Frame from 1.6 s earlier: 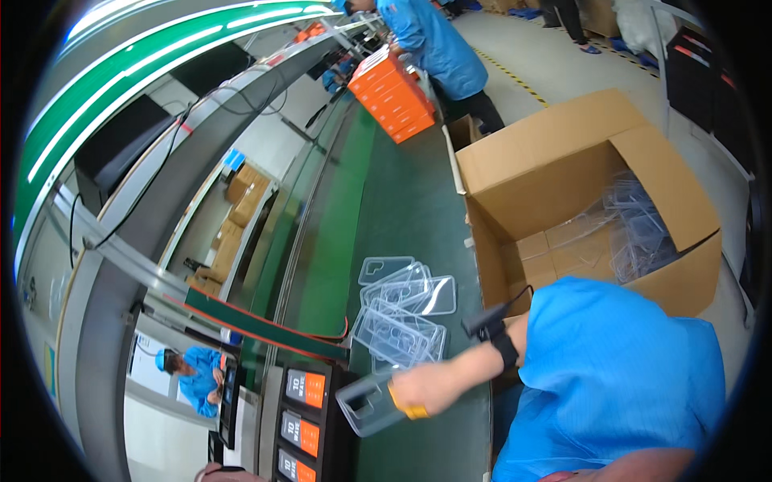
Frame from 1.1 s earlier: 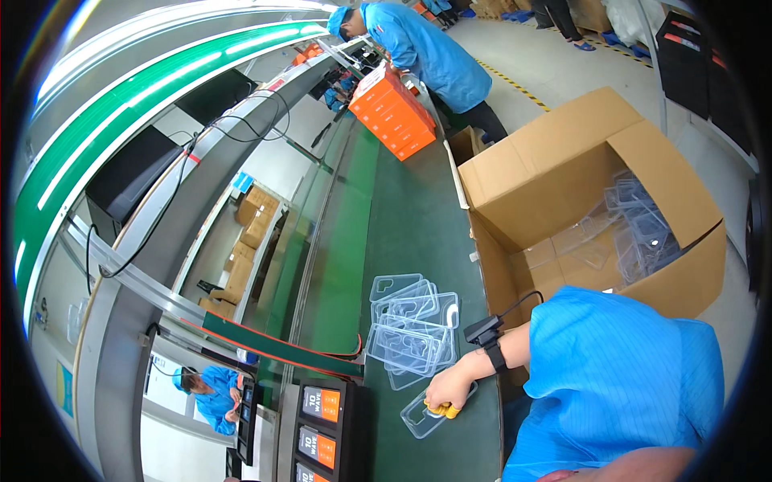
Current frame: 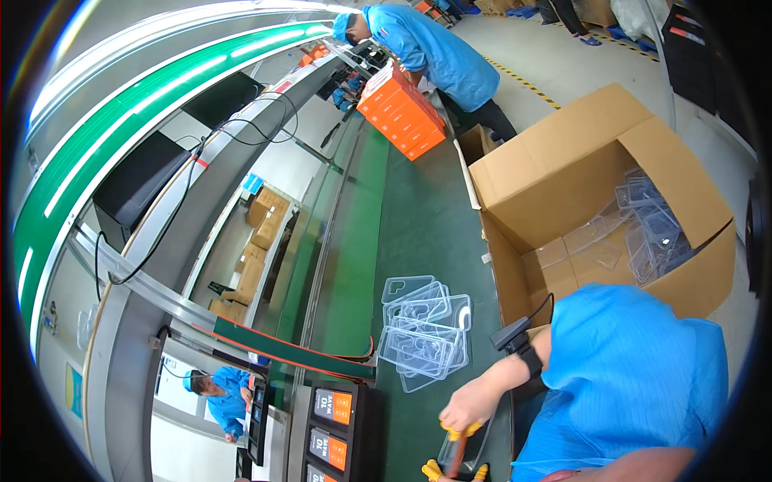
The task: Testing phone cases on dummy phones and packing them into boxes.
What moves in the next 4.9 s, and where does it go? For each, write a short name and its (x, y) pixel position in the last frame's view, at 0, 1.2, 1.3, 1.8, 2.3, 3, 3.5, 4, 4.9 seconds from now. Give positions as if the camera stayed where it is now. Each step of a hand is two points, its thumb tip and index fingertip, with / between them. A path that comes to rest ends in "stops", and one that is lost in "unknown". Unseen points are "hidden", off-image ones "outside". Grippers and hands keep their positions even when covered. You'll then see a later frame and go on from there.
orange dummy phone with WAVE 10 screen: (457, 455) (437, 479) (441, 479) outside outside outside outside outside outside
clear phone case: (467, 443) (436, 481) (439, 480) outside outside outside outside outside outside
clear phone case: hidden hidden hidden hidden hidden hidden hidden (392, 370) (400, 433)
clear phone case: hidden hidden hidden hidden hidden hidden hidden (369, 416) (390, 439)
left hand: (452, 461)/(425, 459) outside outside outside outside outside outside outside outside
right hand: (471, 434)/(460, 431) (473, 471)/(422, 449) (471, 473)/(425, 452) (451, 471)/(444, 457) (452, 474)/(446, 464) outside (413, 369)/(405, 355) (416, 381)/(400, 372) (423, 469)/(415, 465)

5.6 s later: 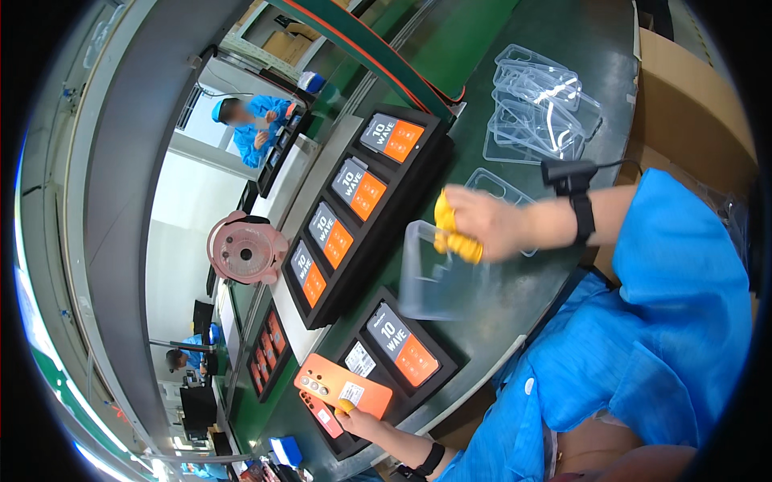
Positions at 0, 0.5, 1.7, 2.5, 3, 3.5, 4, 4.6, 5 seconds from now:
orange dummy phone with WAVE 10 screen: (343, 388) (393, 334) (482, 301) (445, 342) (396, 362) (365, 390) (371, 378) stops
orange dummy phone with WAVE 10 screen: (322, 415) (322, 415) (322, 415) (322, 415) (322, 415) (322, 415) (322, 415) (322, 415) (334, 401)
clear phone case: (446, 271) (507, 264) (479, 309) (445, 342) (396, 362) (365, 390) (371, 378) stops
clear phone case: (503, 198) (503, 198) (503, 198) (503, 198) (503, 198) (484, 180) (469, 223) (482, 273) (496, 289)
left hand: (339, 399)/(344, 398) (386, 351)/(382, 343) (504, 338)/(432, 315) (449, 374)/(431, 350) (448, 363)/(442, 356) (365, 411)/(369, 402) (350, 407)/(347, 417) (346, 405)/(346, 415) (333, 403)/(334, 399)
right hand: (448, 247)/(446, 240) (487, 256)/(485, 243) (520, 318)/(467, 265) (460, 335)/(453, 311) (423, 368)/(416, 344) (489, 200)/(487, 185) (486, 195)/(478, 199) (522, 278)/(514, 270) (502, 281)/(494, 261)

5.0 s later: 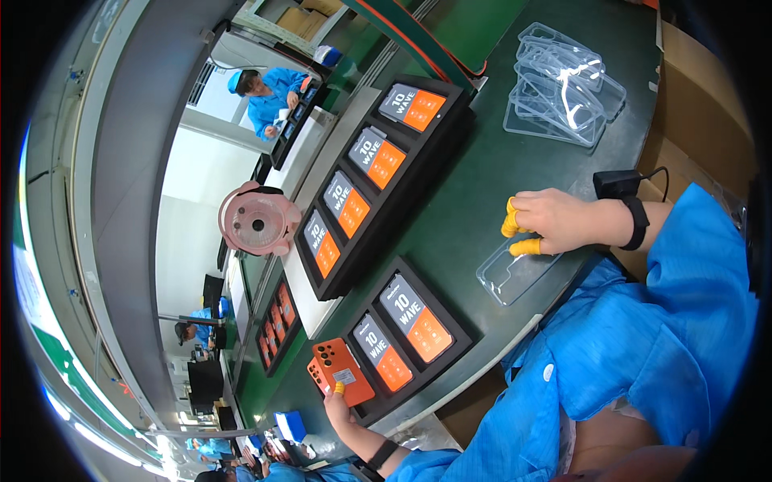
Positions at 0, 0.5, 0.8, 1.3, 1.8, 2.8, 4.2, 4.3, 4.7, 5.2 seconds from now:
orange dummy phone with WAVE 10 screen: (344, 371) (473, 247) (535, 254) (495, 275) (480, 289) (416, 326) (357, 374) stops
orange dummy phone with WAVE 10 screen: (317, 377) (317, 377) (317, 377) (317, 377) (317, 377) (317, 377) (317, 377) (316, 377) (313, 374) (489, 224)
clear phone case: (520, 264) (511, 276) (512, 262) (492, 280) (480, 290) (413, 329) (357, 374) stops
clear phone case: hidden hidden hidden hidden hidden hidden (567, 94) (552, 89) (508, 102) (541, 227)
left hand: (341, 373)/(342, 369) (507, 300)/(469, 270) (514, 304)/(478, 266) (507, 320)/(458, 291) (476, 313)/(468, 311) (483, 343)/(463, 319) (352, 384)/(346, 390) (349, 380)/(343, 385) (323, 390)/(319, 377) (479, 274)/(466, 259)
right hand: (526, 257)/(519, 235) (502, 258)/(500, 240) (552, 267)/(536, 253) (517, 292)/(488, 234) (492, 287)/(484, 249) (416, 343)/(416, 312) (561, 125)/(569, 111) (556, 120)/(564, 110) (540, 143)/(539, 133) (487, 232)/(484, 215)

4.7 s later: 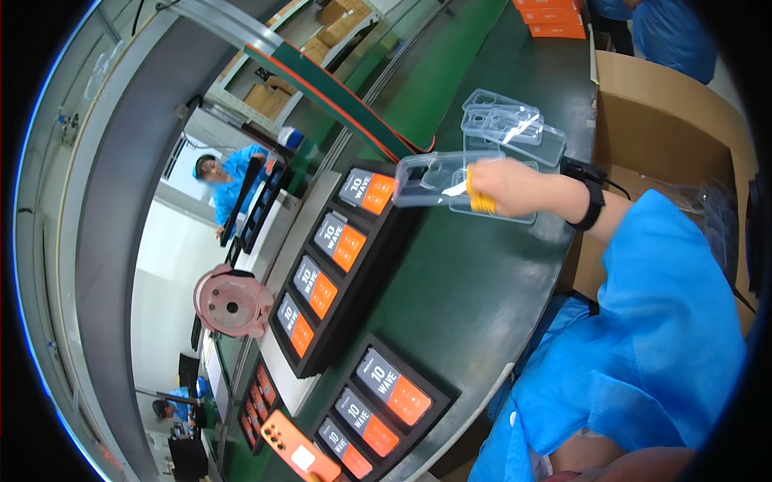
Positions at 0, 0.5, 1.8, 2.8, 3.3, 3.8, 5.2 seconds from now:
orange dummy phone with WAVE 10 screen: (300, 448) (439, 294) (452, 325) (471, 326) (476, 313) (478, 313) (471, 295)
clear phone case: (448, 178) (495, 285) (449, 334) (468, 336) (474, 332) (477, 331) (465, 315)
left hand: (312, 465)/(307, 454) (444, 339)/(431, 328) (456, 361)/(434, 352) (443, 369)/(441, 360) (441, 375)/(439, 363) (447, 370)/(447, 363) (454, 333)/(448, 322)
right hand: (483, 210)/(480, 201) (444, 300)/(440, 285) (474, 336)/(442, 291) (472, 320)/(463, 307) (471, 309)/(454, 314) (478, 311)/(460, 314) (491, 302)/(481, 297)

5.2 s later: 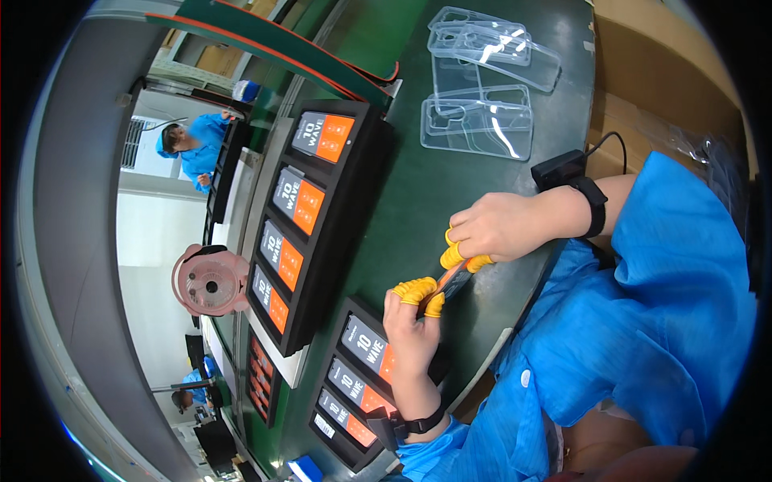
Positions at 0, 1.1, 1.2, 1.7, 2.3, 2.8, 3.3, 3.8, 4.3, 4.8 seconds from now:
orange dummy phone with WAVE 10 screen: (449, 278) (472, 292) (480, 291) (475, 282) (462, 269) (429, 269) (407, 259) (407, 268) (401, 282) (423, 295)
clear phone case: (449, 278) (472, 292) (480, 291) (475, 282) (462, 269) (429, 269) (407, 259) (407, 268) (401, 282) (423, 295)
left hand: (439, 298)/(429, 287) (448, 303)/(445, 292) (452, 304)/(452, 292) (460, 301)/(417, 278) (448, 307)/(421, 293) (464, 298)/(453, 282) (466, 292)/(458, 281) (477, 301)/(470, 290) (440, 325)/(415, 297) (429, 325)/(415, 304)
right hand: (478, 261)/(466, 257) (477, 270)/(466, 268) (481, 268)/(476, 268) (467, 258)/(451, 252) (485, 246)/(474, 235) (461, 254)/(458, 256) (457, 256)/(441, 248) (453, 270)/(442, 257) (454, 285)/(439, 269) (449, 276)/(441, 245)

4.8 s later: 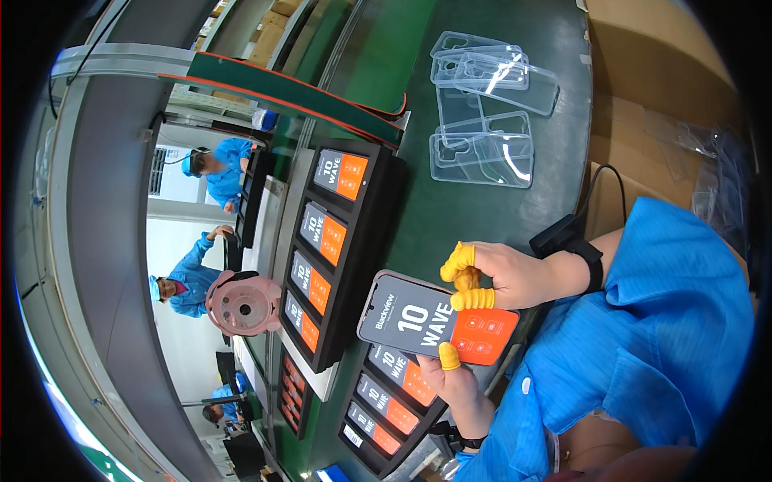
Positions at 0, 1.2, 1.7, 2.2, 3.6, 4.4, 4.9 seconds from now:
orange dummy phone with WAVE 10 screen: (437, 319) (453, 320) (451, 330) (458, 326) (457, 329) (364, 447) (368, 441)
clear phone case: (437, 319) (453, 320) (451, 330) (458, 326) (457, 329) (364, 447) (368, 441)
left hand: (444, 344)/(432, 327) (449, 347)/(439, 326) (433, 353)/(429, 327) (444, 350)/(435, 327) (450, 355)/(435, 334) (353, 452)/(353, 453) (371, 472)/(373, 476)
right hand: (457, 305)/(450, 276) (490, 299)/(492, 291) (456, 284)/(443, 286) (451, 303)/(444, 301) (455, 286)/(440, 312) (457, 308)/(443, 282) (461, 340)/(445, 318)

